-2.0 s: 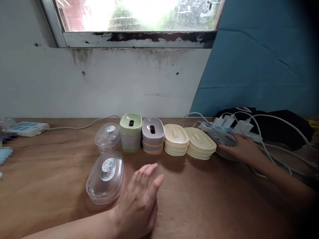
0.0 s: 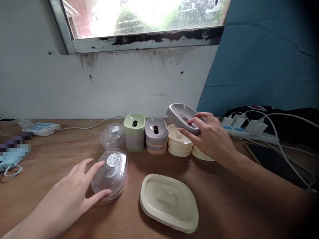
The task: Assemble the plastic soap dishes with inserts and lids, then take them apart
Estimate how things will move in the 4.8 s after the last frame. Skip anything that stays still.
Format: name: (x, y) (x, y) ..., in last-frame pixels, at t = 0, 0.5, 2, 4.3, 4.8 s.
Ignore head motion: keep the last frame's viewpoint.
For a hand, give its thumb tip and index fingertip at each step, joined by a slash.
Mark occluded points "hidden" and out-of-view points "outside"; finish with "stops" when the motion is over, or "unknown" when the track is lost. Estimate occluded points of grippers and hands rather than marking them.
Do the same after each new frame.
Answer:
gray slotted soap dish insert: (184, 118) (156, 121) (157, 126) stops
cream soap dish base: (168, 202) (175, 202) (204, 136) stops
black smartphone in cream case: (273, 163) (273, 163) (273, 163) (273, 163) (268, 156)
left hand: (106, 182)/(104, 163) (175, 230)/(177, 189) (164, 207)/(165, 174) unknown
right hand: (181, 129)/(188, 125) (148, 131)/(160, 125) (198, 143)/(206, 133) (263, 168)/(271, 160) unknown

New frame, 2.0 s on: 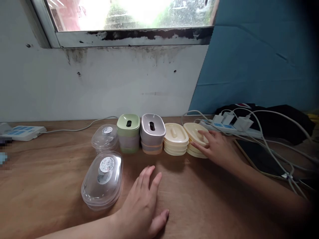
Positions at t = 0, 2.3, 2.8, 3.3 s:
black smartphone in cream case: (259, 158) (259, 158) (256, 151) (253, 143)
right hand: (192, 141)/(198, 131) (250, 162)/(256, 154) unknown

